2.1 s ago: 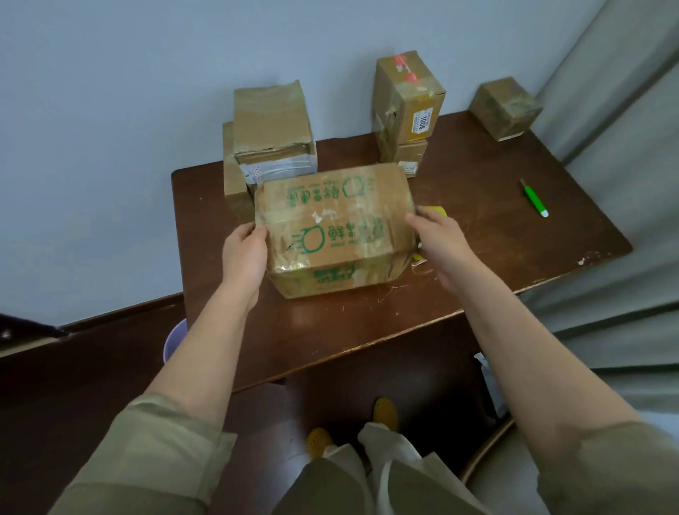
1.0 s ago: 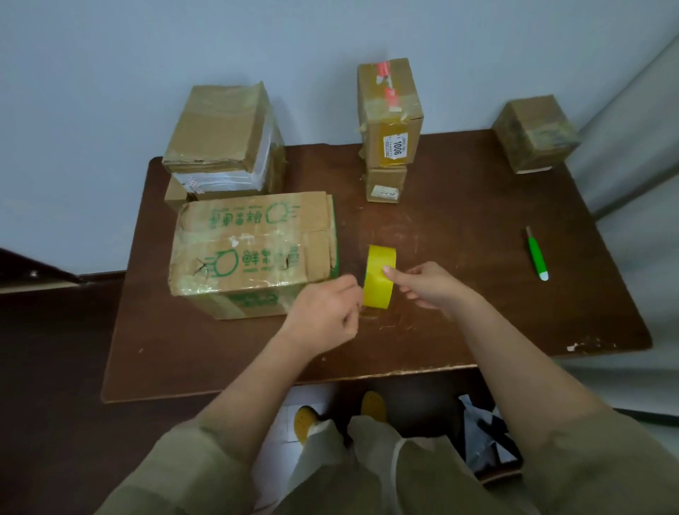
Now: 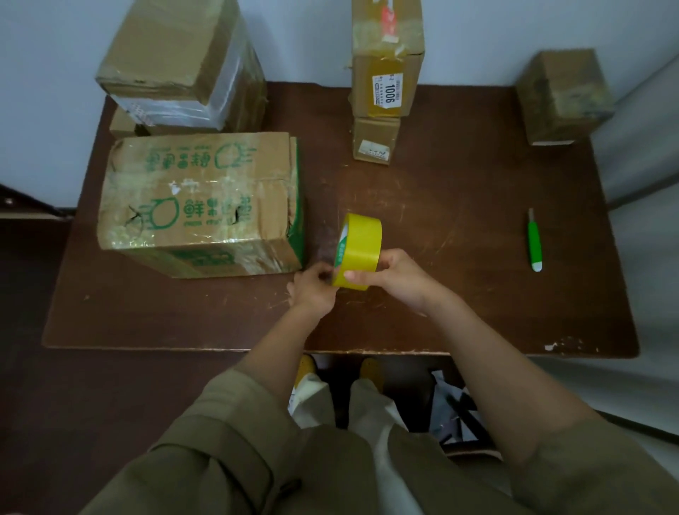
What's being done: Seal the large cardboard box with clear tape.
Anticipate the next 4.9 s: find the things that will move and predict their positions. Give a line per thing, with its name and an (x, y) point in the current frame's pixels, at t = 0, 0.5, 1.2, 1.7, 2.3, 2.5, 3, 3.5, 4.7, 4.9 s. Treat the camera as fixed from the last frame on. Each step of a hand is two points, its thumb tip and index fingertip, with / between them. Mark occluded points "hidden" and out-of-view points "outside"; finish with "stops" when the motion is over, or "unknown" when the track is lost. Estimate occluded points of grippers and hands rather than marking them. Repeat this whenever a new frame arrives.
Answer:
large cardboard box with green print: (204, 204) (204, 204) (204, 204) (204, 204) (204, 204) (204, 204) (204, 204) (204, 204) (189, 213) (189, 212)
yellowish roll of clear tape: (359, 251) (404, 205) (391, 0) outside outside outside outside (83, 55) (145, 104) (146, 107)
left hand: (343, 275)/(338, 275) (356, 257)/(358, 268) (308, 183)/(310, 165) (171, 176)/(188, 139) (152, 123)/(149, 101) (165, 124)/(142, 113) (174, 150)/(169, 134) (170, 165)/(164, 147) (227, 222)/(221, 148) (231, 228)/(218, 149)
right hand: (345, 276)/(343, 268) (373, 205)/(367, 209) (356, 92)/(355, 54) (207, 52)/outside (177, 55)/(228, 53) (172, 84)/(256, 56) (208, 116)/(262, 30) (219, 146)/(236, 86) (231, 161)/(254, 116) (229, 163)/(252, 117)

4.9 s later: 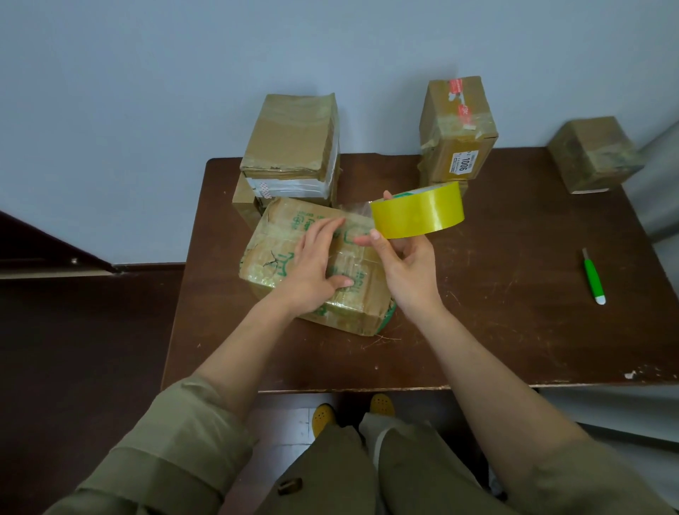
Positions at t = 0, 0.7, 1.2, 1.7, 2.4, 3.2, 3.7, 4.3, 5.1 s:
large cardboard box with green print: (320, 268) (318, 271) (326, 274) (326, 274) (365, 289) (370, 267) stops
yellowish roll of clear tape: (417, 210) (417, 211) (403, 190) (395, 153) (450, 234) (486, 236) (473, 249) (467, 255) (457, 267)
left hand: (351, 279)/(340, 217) (355, 274)/(338, 217) (327, 239)/(324, 242) (294, 248)/(301, 258) (335, 274)/(342, 283) (336, 219)/(339, 233) (284, 261)/(287, 273) (290, 279)/(294, 292) (300, 287)/(303, 301)
right hand: (371, 230)/(386, 195) (373, 230)/(390, 195) (383, 203)/(387, 190) (363, 190)/(372, 164) (415, 241)/(422, 231) (451, 233)/(504, 207) (425, 245)/(443, 238) (419, 255)/(432, 244) (410, 268)/(426, 256)

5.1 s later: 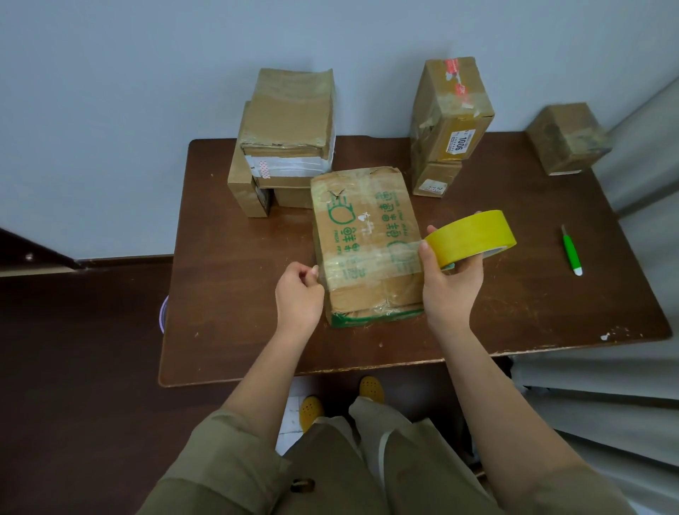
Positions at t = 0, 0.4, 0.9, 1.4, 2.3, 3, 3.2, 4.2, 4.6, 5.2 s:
large cardboard box with green print: (368, 246) (368, 246) (368, 246) (360, 244) (363, 244) (362, 245) (354, 243) (336, 265) stops
yellowish roll of clear tape: (470, 238) (476, 242) (477, 245) (470, 246) (500, 250) (455, 261) (448, 259) (383, 231) (381, 241) (445, 211)
left hand: (308, 267)/(313, 280) (325, 262)/(320, 270) (304, 233)/(294, 218) (387, 218)/(359, 195) (404, 219)/(382, 184) (403, 215)/(378, 182) (349, 202)/(330, 187) (301, 231)/(282, 228) (295, 220)/(250, 220) (295, 221)/(251, 219)
right hand: (423, 242)/(440, 228) (425, 243)/(478, 214) (428, 244)/(478, 220) (426, 243)/(469, 220) (463, 243)/(510, 230) (414, 260)/(428, 268) (407, 257)/(420, 266) (340, 243)/(368, 228) (346, 246)/(348, 237) (412, 216)/(420, 209)

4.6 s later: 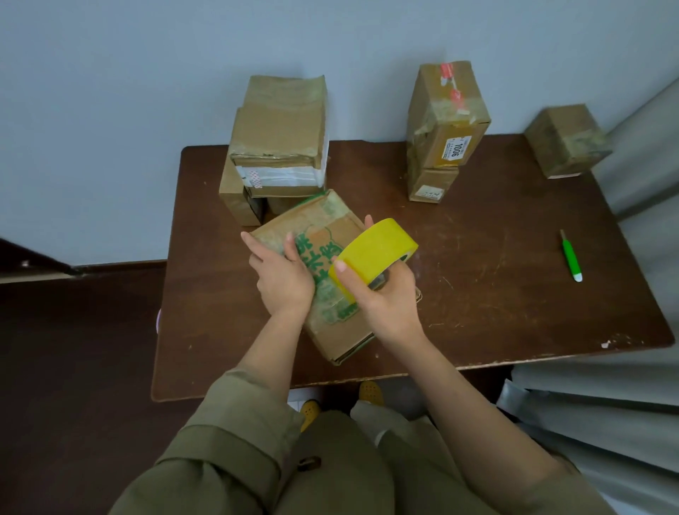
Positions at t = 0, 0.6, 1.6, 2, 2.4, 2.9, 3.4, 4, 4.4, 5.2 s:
large cardboard box with green print: (329, 278) (335, 276) (341, 275) (333, 274) (331, 266) (328, 269) (364, 255) (356, 257) (363, 255) (360, 254)
yellowish roll of clear tape: (373, 256) (440, 222) (421, 234) (420, 234) (421, 235) (424, 255) (410, 219) (439, 223) (465, 192) (438, 211)
left hand: (287, 232)/(241, 232) (287, 233)/(242, 231) (303, 231)/(256, 214) (354, 243)/(312, 224) (373, 227)/(309, 220) (371, 236)/(311, 214) (331, 240)/(286, 234) (341, 225)/(283, 212) stops
right hand: (337, 262)/(339, 252) (406, 227)/(415, 220) (387, 250)/(397, 245) (388, 247)/(394, 250) (389, 246)/(397, 255) (407, 237)/(420, 218) (372, 234)/(378, 219) (397, 228)/(407, 208) (420, 210)/(430, 198) (409, 222)/(412, 217)

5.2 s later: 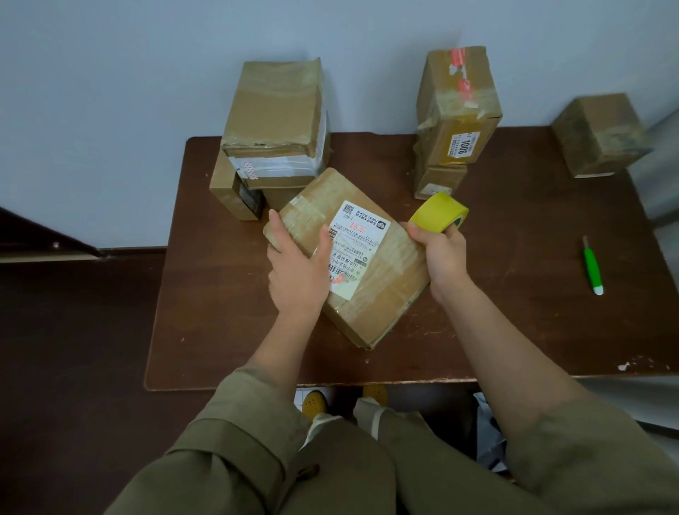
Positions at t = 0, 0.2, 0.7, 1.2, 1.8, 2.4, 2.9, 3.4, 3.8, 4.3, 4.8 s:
large cardboard box with green print: (349, 258) (346, 261) (329, 261) (323, 273) (326, 273) (338, 275) (336, 276) (333, 279) (322, 285) (307, 286) (307, 286)
yellowish roll of clear tape: (437, 216) (436, 214) (441, 219) (436, 246) (345, 281) (411, 230) (413, 227) (413, 227) (413, 229) (417, 233) (415, 238)
left hand: (327, 226)/(273, 211) (334, 222)/(292, 195) (393, 207)/(353, 192) (383, 226)/(335, 182) (303, 255)/(222, 234) (302, 286)/(226, 257) (303, 286)/(227, 256) (307, 288)/(230, 257) (327, 262)/(287, 230) (366, 238)/(320, 227) (364, 233)/(331, 204)
right hand: (405, 226)/(410, 220) (406, 225)/(411, 219) (411, 224)/(418, 223) (425, 211)/(408, 217) (297, 304)/(298, 276) (384, 241)/(394, 226) (383, 242)/(393, 228) (383, 245)/(392, 233) (379, 245)/(378, 246) (395, 241)/(388, 262) (416, 219)/(388, 229)

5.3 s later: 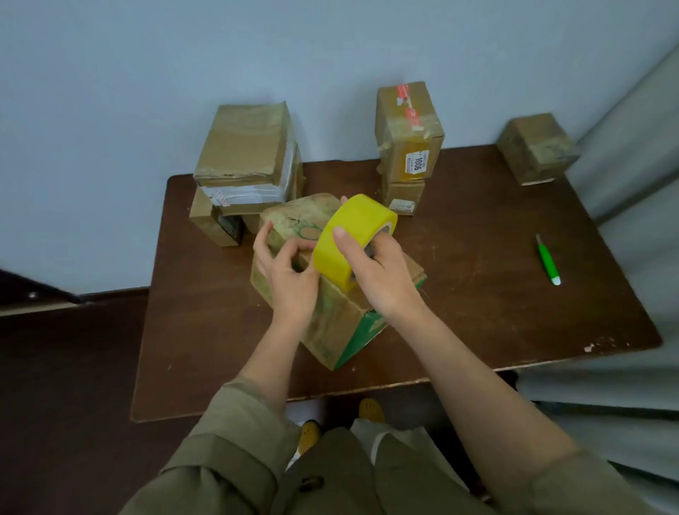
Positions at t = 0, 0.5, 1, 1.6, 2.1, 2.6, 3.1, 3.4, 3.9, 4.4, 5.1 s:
large cardboard box with green print: (334, 285) (328, 283) (327, 288) (341, 272) stops
yellowish roll of clear tape: (353, 238) (382, 244) (378, 243) (384, 213) (380, 208) (383, 216) (401, 210) stops
green utility knife: (548, 261) (548, 261) (548, 261) (548, 261) (548, 261) (548, 261) (548, 261) (548, 261) (517, 268) (499, 263) (498, 282)
left hand: (318, 251)/(318, 251) (309, 283)/(303, 291) (359, 292)/(340, 282) (396, 254)/(372, 240) (388, 245)/(366, 265) (393, 252)/(370, 270) (411, 250)/(385, 269) (410, 248)/(385, 268) (407, 252)/(380, 269) (408, 249)/(381, 264) (415, 255)/(399, 232)
right hand: (336, 225)/(333, 233) (354, 240)/(359, 246) (361, 235)/(357, 214) (382, 196)/(374, 220) (499, 264)/(518, 258) (510, 265)/(527, 260) (496, 272)/(513, 262) (517, 268)/(542, 258) (506, 285)/(518, 262) (496, 270)/(493, 258) (472, 273)/(473, 275)

